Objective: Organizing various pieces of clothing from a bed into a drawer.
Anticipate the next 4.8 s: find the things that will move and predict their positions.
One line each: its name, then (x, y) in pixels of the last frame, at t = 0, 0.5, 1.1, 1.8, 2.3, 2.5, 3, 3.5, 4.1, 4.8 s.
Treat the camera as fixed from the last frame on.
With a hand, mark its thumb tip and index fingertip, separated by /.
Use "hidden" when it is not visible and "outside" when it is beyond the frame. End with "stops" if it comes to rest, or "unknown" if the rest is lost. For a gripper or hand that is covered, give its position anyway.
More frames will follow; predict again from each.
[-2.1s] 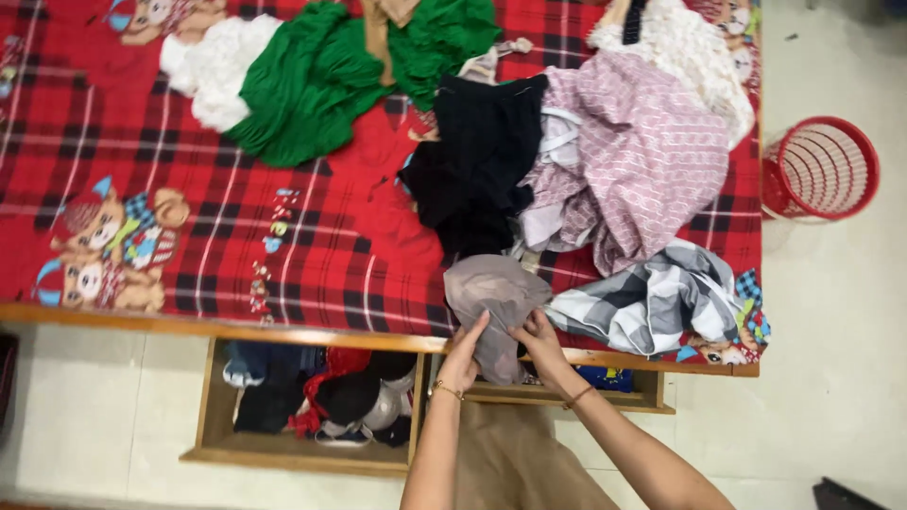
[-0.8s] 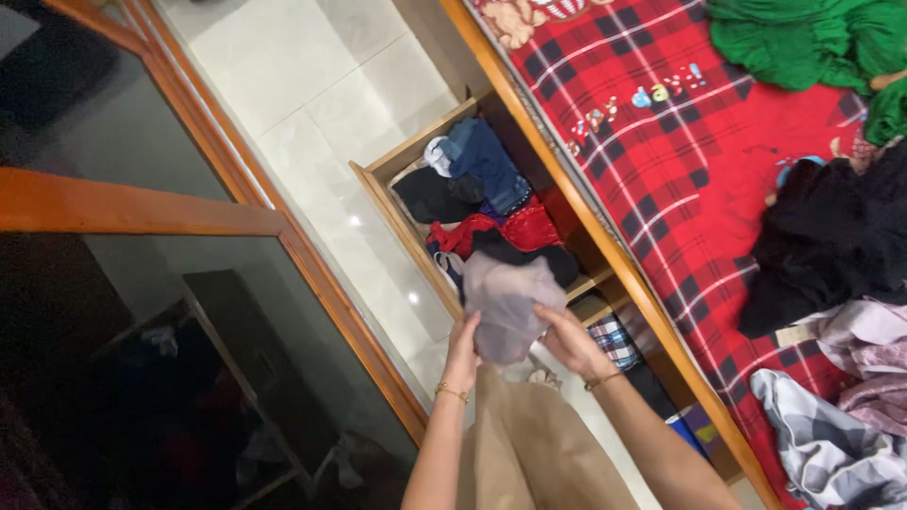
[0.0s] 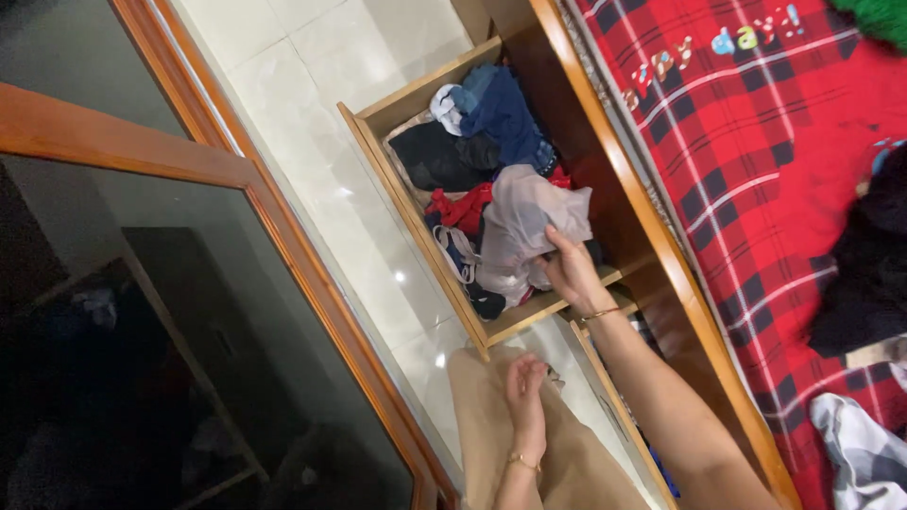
grey-mauve sheer garment: (527, 227) (465, 195) (443, 199) (449, 225) stops
left hand: (537, 367)/(535, 357) (503, 348)/(502, 340) (505, 353)/(503, 342) (524, 390)/(517, 378) (595, 428)/(590, 419) (608, 444)/(601, 434) (672, 497)/(663, 481) (608, 422)/(605, 411) (822, 319)/(820, 244) (834, 304)/(815, 196)
right hand: (549, 228)/(547, 207) (477, 225)/(476, 217) (447, 244)/(448, 214) (531, 351)/(526, 335) outside outside outside outside outside outside

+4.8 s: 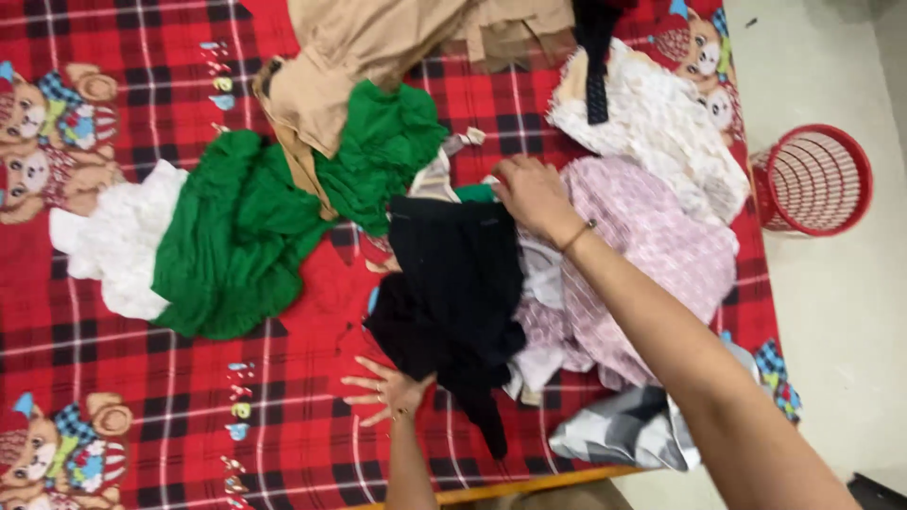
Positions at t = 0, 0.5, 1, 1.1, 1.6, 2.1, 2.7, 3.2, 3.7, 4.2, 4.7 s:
dark red and black lace bra: (598, 20) outside outside outside (517, 45) (484, 58) (501, 348) outside outside outside outside
pale beige bra: (437, 174) (437, 174) (437, 174) (437, 174) (426, 174) (396, 154) (699, 441) outside outside outside outside
left hand: (436, 366)/(353, 357) (425, 366)/(342, 357) (423, 369)/(340, 358) (423, 370)/(340, 360) (425, 368)/(341, 359) (427, 363)/(343, 355) (407, 375)/(363, 368) (598, 491)/(679, 489) outside outside outside
right hand: (498, 184)/(501, 166) (558, 125)/(568, 107) (546, 144)/(555, 134) (546, 145)/(556, 135) (442, 182)/(449, 179) (423, 146)/(428, 153) (885, 475)/(848, 449) outside outside outside outside

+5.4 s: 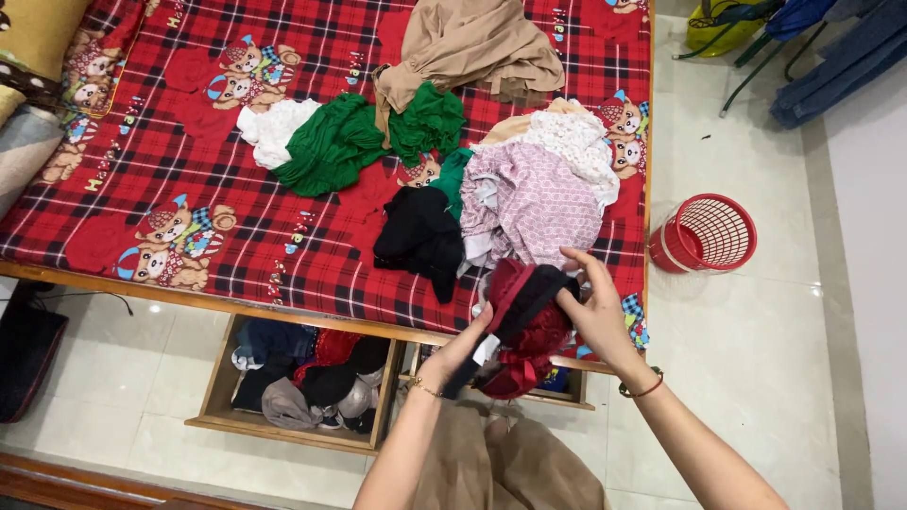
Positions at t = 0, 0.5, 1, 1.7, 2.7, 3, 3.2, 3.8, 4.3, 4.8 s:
dark red and black lace bra: (527, 323) (537, 353) (460, 403) (330, 424) (316, 359) (335, 365) (340, 365) (353, 362) (351, 362) (339, 364)
pale beige bra: (485, 295) hidden hidden hidden hidden hidden hidden (342, 363) (336, 362) (320, 365)
left hand: (489, 307)/(519, 311) (538, 396)/(531, 331) (473, 430)/(472, 390) (347, 470)/(349, 435) (326, 393)/(308, 385) (332, 390)/(318, 384) (333, 383)/(318, 373) (353, 387)/(326, 381) (354, 388)/(328, 378) (366, 416)/(359, 402)
right hand: (557, 290)/(561, 252) (569, 280)/(556, 283) (501, 437)/(461, 365) (344, 407)/(322, 368) (336, 346)/(314, 324) (357, 347)/(332, 338) (366, 348)/(341, 347) (363, 339)/(375, 328) (369, 351)/(377, 339) (412, 385)/(413, 365)

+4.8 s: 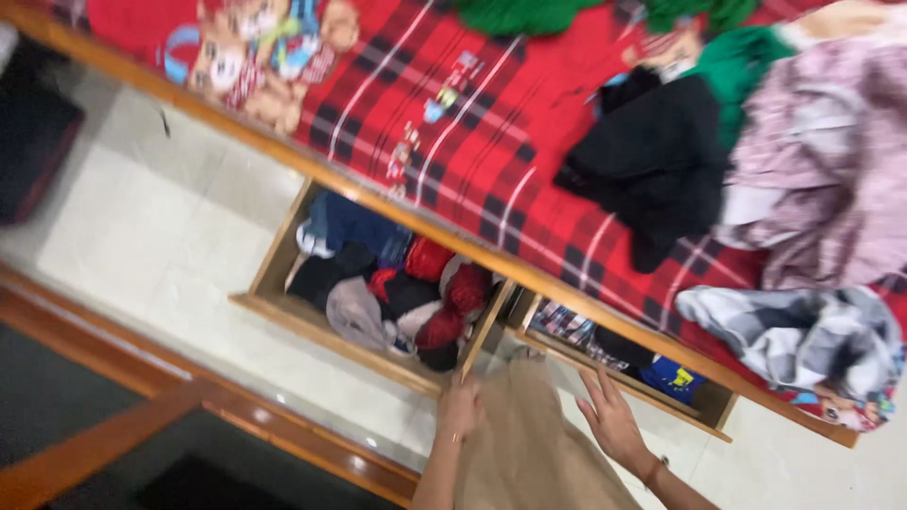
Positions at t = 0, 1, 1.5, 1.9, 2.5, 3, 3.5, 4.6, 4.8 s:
pink patterned garment: (825, 163) (825, 163) (827, 198) outside (564, 122) (480, 69) (510, 73) stops
grey and white checked garment: (794, 334) (794, 334) (794, 334) (794, 334) (794, 334) (794, 334) (794, 334) outside (882, 255)
black Mickey Mouse shorts: (652, 159) (652, 159) (652, 159) (652, 159) (652, 159) (652, 159) (652, 159) (652, 159) (661, 200)
left hand: (479, 397)/(470, 373) (569, 277)/(525, 221) (558, 260)/(497, 203) (566, 260)/(496, 210) (557, 260)/(483, 226) (558, 265)/(495, 235) (549, 273)/(490, 253) (551, 277)/(490, 257) (558, 273)/(497, 254)
right hand: (577, 398)/(583, 367) (866, 267)/outside (906, 246)/outside (802, 15)/outside (787, 157)/(840, 173) (518, 92)/(493, 127) (748, 166)/(781, 146) (825, 214)/(895, 182) (699, 212)/(738, 194)

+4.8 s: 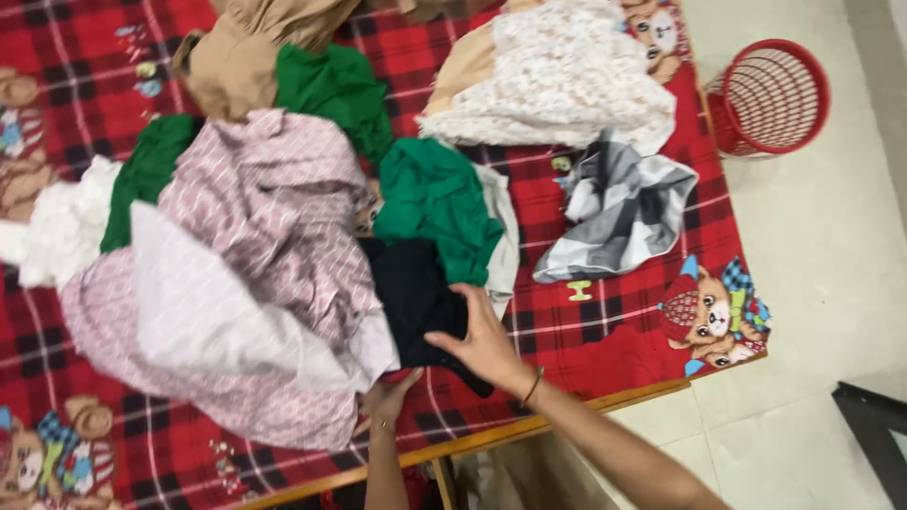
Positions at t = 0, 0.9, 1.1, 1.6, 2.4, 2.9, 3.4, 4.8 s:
black Mickey Mouse shorts: (418, 305) outside outside outside outside hidden hidden hidden
left hand: (417, 370)/(366, 382) (497, 485)/(525, 475) outside outside outside outside outside outside
right hand: (436, 329)/(456, 283) outside/(619, 470) outside outside outside outside outside unknown

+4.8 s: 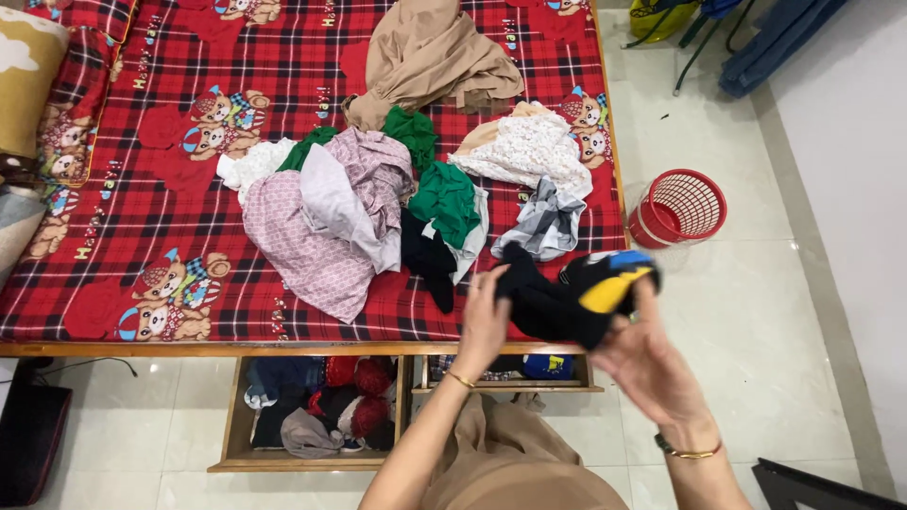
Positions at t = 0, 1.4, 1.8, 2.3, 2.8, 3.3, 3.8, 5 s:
black Mickey Mouse shorts: (574, 295) (546, 295) (521, 261) (513, 278) (593, 280) (512, 384) (581, 146) (535, 281)
left hand: (501, 300)/(495, 268) (480, 231)/(475, 232) (527, 261)/(525, 231) (477, 248)/(473, 228) (481, 274)/(474, 242) (498, 354)/(487, 346) (489, 263)/(489, 250) (475, 230)/(458, 213)
right hand: (658, 330)/(635, 263) (588, 207)/(552, 204) (567, 208)/(542, 191) (562, 231)/(551, 226) (547, 303)/(538, 281) (576, 379)/(578, 365) (618, 260)/(611, 255) (591, 247)/(610, 233)

